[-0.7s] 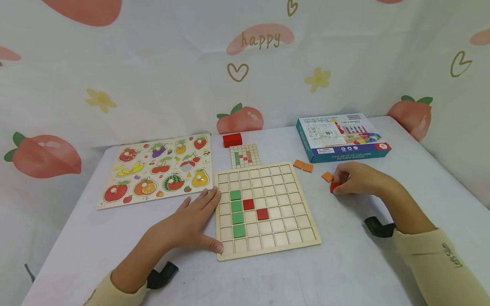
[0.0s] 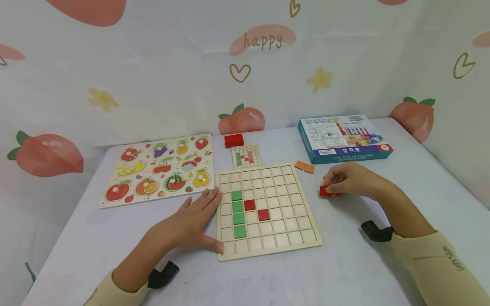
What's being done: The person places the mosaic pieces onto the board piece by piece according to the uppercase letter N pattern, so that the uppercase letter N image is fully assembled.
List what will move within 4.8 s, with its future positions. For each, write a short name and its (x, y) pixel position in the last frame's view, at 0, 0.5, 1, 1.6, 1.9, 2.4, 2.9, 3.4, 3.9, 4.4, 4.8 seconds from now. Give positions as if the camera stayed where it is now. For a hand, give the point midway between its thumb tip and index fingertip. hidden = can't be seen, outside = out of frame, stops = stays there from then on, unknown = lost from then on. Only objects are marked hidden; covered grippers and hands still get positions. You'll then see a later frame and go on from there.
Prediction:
red square tile: (325, 192) (312, 198) (300, 206) (281, 220) (278, 223) stops
orange square tile: (329, 178) (329, 178) (329, 178) (329, 178) (329, 178) (329, 178) (328, 179) (328, 180) (326, 190) (319, 190) (309, 191)
right hand: (324, 190) (311, 198) (299, 205) (282, 220) (279, 222) (281, 220) (320, 180) (327, 184) (323, 189) (317, 189) (309, 189)

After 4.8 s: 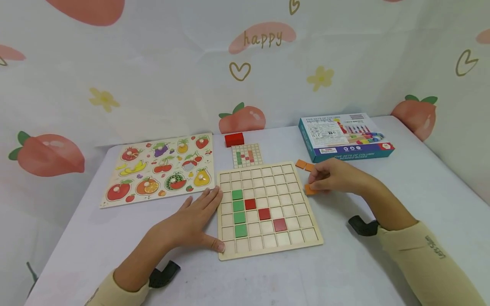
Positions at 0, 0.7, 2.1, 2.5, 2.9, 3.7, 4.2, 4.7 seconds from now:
orange square tile: (310, 190) (289, 199) (277, 212) stops
orange square tile: (309, 167) hidden hidden (310, 167) (309, 175) (307, 182) (304, 183) (290, 188)
right hand: (310, 188) (288, 199) (291, 184) (310, 171) (309, 176) (308, 181) (305, 182) (290, 187)

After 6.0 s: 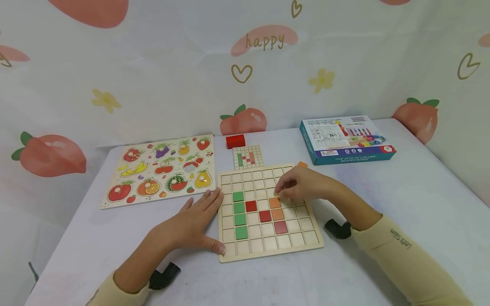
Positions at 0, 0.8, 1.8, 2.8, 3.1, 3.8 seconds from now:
orange square tile: (302, 165) (307, 174) (306, 179) (293, 181) (284, 183) (273, 192)
right hand: (278, 196) (303, 175) (308, 178) (292, 178) (283, 182) (272, 190)

